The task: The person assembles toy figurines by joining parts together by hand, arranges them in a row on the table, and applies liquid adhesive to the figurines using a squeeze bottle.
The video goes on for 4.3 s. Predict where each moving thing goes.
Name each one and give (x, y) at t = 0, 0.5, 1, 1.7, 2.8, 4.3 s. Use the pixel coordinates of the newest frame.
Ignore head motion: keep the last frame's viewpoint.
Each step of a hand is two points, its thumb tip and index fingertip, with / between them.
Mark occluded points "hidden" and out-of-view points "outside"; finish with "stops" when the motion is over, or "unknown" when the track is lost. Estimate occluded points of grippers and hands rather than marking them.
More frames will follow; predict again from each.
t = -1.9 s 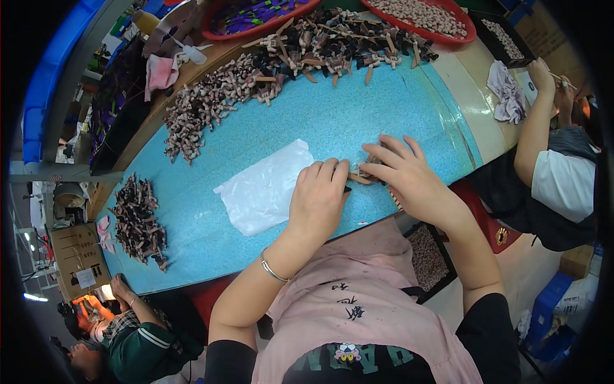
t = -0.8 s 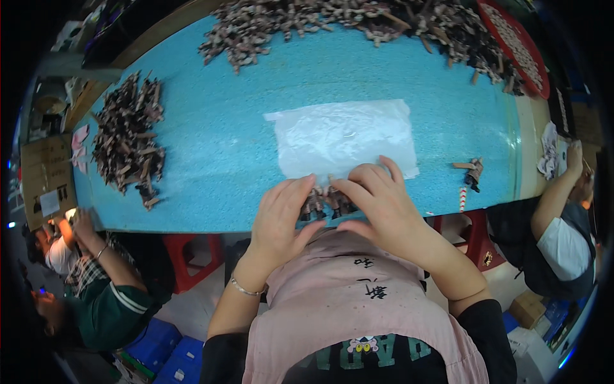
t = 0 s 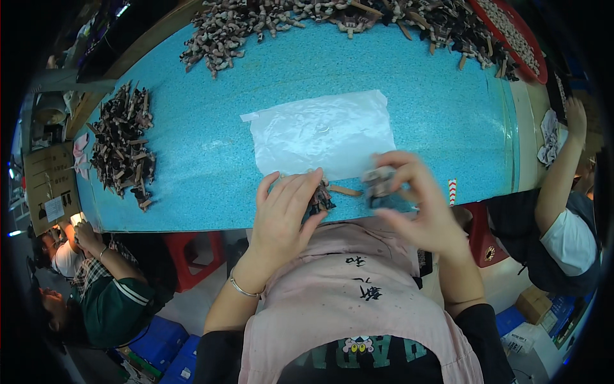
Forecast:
headless toy figurine: (291, 199) (287, 198) (287, 198) (287, 198) (287, 198) (317, 193)
headless toy figurine: (380, 186) (351, 191) (351, 191) (351, 191) (351, 191) (383, 187)
headless toy figurine: hidden hidden hidden (383, 186) (386, 186) (402, 185)
left hand: (320, 216)/(319, 172) (291, 208)/(280, 177) (265, 188)/(261, 172) (262, 190)/(263, 179) (263, 194)/(265, 183) (333, 217)/(332, 181)
right hand: (383, 211)/(398, 188) (401, 162)/(402, 142) (367, 10)/outside (398, 185)/(396, 171) (392, 16)/(379, 11) (400, 219)/(388, 171)

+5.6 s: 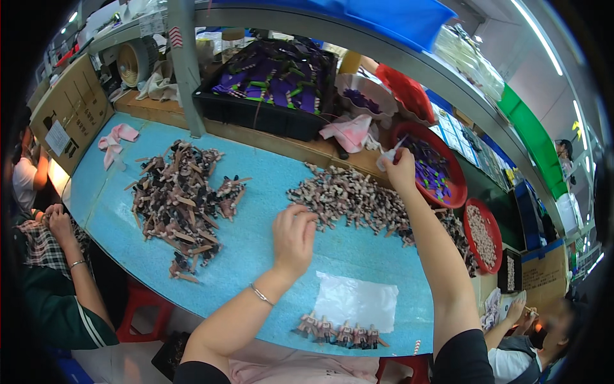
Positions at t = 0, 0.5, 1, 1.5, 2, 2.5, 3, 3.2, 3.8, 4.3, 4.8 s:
white glue squeeze bottle: (387, 160) (400, 253) (390, 331) (363, 343) (355, 341) (352, 344) (360, 343) (360, 344) (387, 346) (381, 348) (379, 349)
left hand: (313, 226)/(313, 219) (307, 219)/(307, 214) (295, 201)/(300, 197) (300, 203)/(303, 204) (297, 203)/(302, 202) (294, 207)/(301, 207) (300, 201)/(304, 204) (300, 202)/(305, 204) (297, 199)/(303, 202) stops
right hand: (383, 160)/(395, 151) (394, 254)/(390, 249) (386, 330)/(392, 320) (352, 341)/(360, 335) (345, 338)/(352, 332) (340, 341)/(346, 335) (346, 342)/(353, 334) (347, 342)/(354, 335) (379, 345)/(384, 339) (372, 345)/(378, 340) (368, 347)/(374, 342)

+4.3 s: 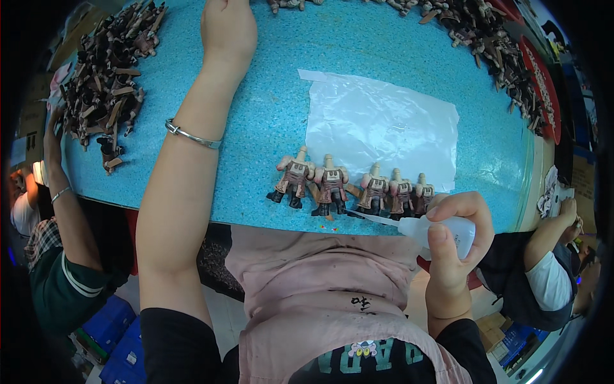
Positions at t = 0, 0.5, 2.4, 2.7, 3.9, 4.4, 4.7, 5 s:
white glue squeeze bottle: (442, 233) (441, 237) (487, 250) (484, 245) (494, 252) (495, 251) (519, 222) (508, 84)
right hand: (424, 226)/(436, 215) (417, 230)/(429, 218) (477, 245)/(479, 235) (469, 238)/(475, 232) (487, 245)/(487, 239) (483, 243)/(487, 238) (520, 211)/(510, 204) (496, 88)/(503, 79)

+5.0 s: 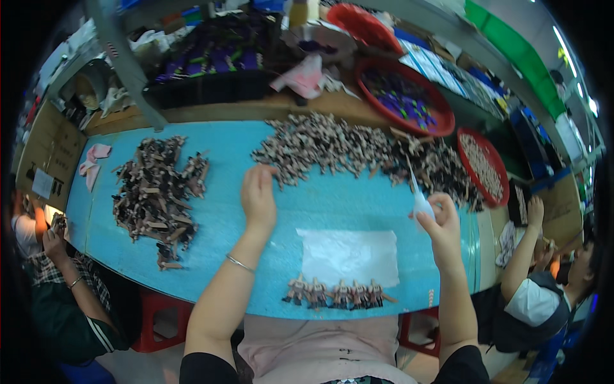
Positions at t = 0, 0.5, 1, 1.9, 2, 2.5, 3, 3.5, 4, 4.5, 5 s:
headless toy figurine: (296, 290) (296, 290) (296, 290) (296, 290) (296, 290) (296, 290) (296, 290) (296, 290) (299, 290) (277, 300) (298, 322)
white glue squeeze bottle: (422, 208) (353, 94) (349, 92) (349, 92) (349, 92) (349, 92) (349, 92) hidden hidden hidden hidden
small figurine arm part: hidden hidden hidden hidden (366, 183) (368, 191) (401, 207) (408, 264) (369, 250) (377, 272) (310, 329)
left hand: (266, 171)/(273, 173) (277, 175)/(285, 176) (275, 173)/(284, 174) (275, 173)/(283, 175) (275, 172)/(284, 174) (285, 173)/(289, 175) (278, 170)/(283, 171) (286, 293)/(286, 267) (292, 305)/(304, 276) (275, 318)/(277, 291) (303, 342)/(294, 305)
right hand: (418, 212)/(426, 200) (348, 101)/(354, 87) (319, 143)/(318, 125) (368, 194)/(363, 186) (371, 191)/(371, 186) (363, 197)/(373, 190) (400, 203)/(410, 200) (405, 264)/(405, 258) (369, 253)/(369, 247) (377, 275)/(366, 271) (318, 335)/(310, 322)

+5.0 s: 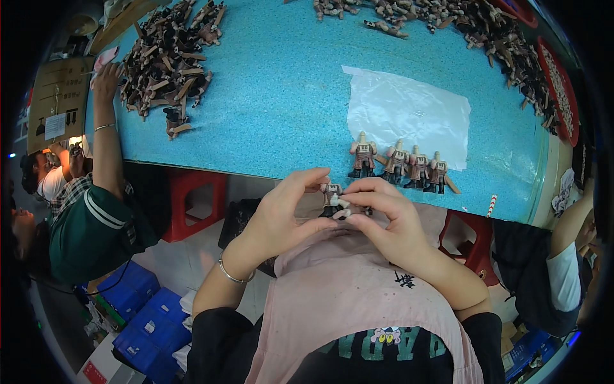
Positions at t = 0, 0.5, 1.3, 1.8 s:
left hand: (334, 225)/(328, 171) (339, 233)/(338, 171) (332, 216)/(336, 178) (323, 204)/(323, 184)

